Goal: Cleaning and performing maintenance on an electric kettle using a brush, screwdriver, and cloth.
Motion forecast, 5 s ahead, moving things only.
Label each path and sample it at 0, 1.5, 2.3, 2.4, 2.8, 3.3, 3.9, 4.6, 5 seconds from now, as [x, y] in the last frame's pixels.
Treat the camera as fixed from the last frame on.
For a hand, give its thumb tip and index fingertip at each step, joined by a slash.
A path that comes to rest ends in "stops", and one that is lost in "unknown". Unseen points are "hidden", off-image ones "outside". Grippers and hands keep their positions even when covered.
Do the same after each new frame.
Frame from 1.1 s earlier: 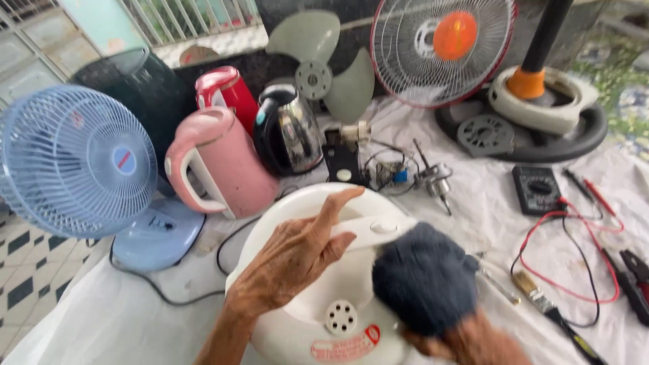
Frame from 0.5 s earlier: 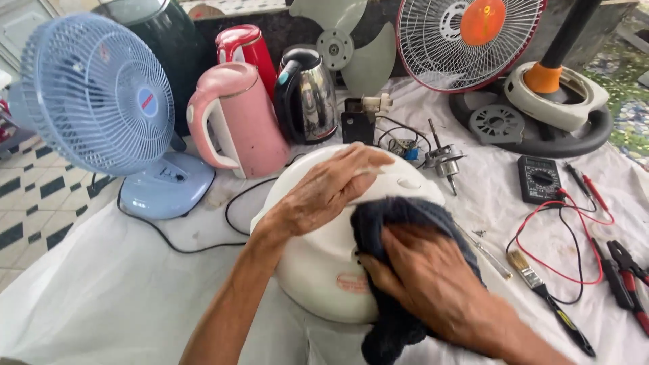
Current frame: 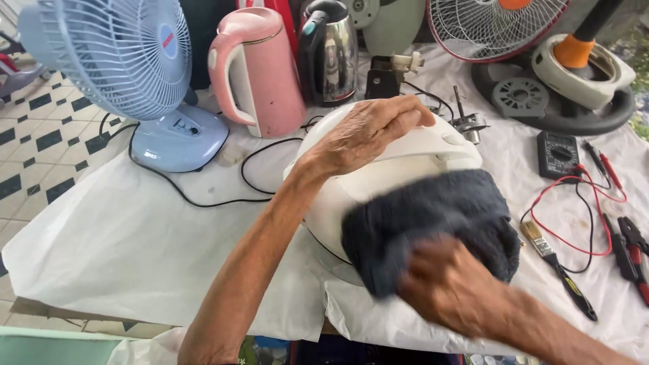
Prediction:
white and gray rice cooker: [370, 188] [393, 196] [403, 200] [397, 200] [401, 200] [416, 202] [396, 209] [393, 222] [399, 215]
dark blue cloth: [431, 223] [460, 260] [475, 267] [481, 267] [474, 269] [456, 272] [469, 253] [508, 247] [501, 278]
left hand: [416, 119]/[423, 128] [424, 166]/[416, 133] [419, 162]/[422, 132] [405, 158]/[416, 129] [393, 145]/[426, 137] [398, 159]/[431, 131] [379, 161]/[418, 140] [376, 160]/[411, 87] [370, 162]/[403, 93]
right hand: [400, 290]/[391, 281] [455, 247]/[444, 229] [475, 209]/[453, 211] [481, 203]/[459, 197] [463, 244]/[443, 225] [471, 284]/[461, 271] [424, 252]/[436, 221] [438, 202]/[440, 189] [472, 307]/[475, 287]

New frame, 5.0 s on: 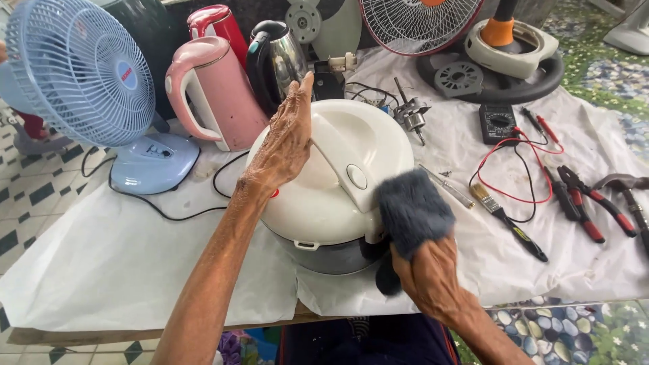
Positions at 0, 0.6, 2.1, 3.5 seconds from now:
white and gray rice cooker: [331, 185] [329, 185] [355, 156] [328, 171]
dark blue cloth: [412, 218] [401, 230] [434, 240] [407, 193]
left hand: [299, 144]/[309, 79] [305, 138]/[309, 74] [315, 146]/[345, 110] [344, 121]/[316, 81]
right hand: [393, 247]/[392, 230] [382, 233]/[391, 231] [457, 227]/[455, 202] [385, 164]/[388, 143]

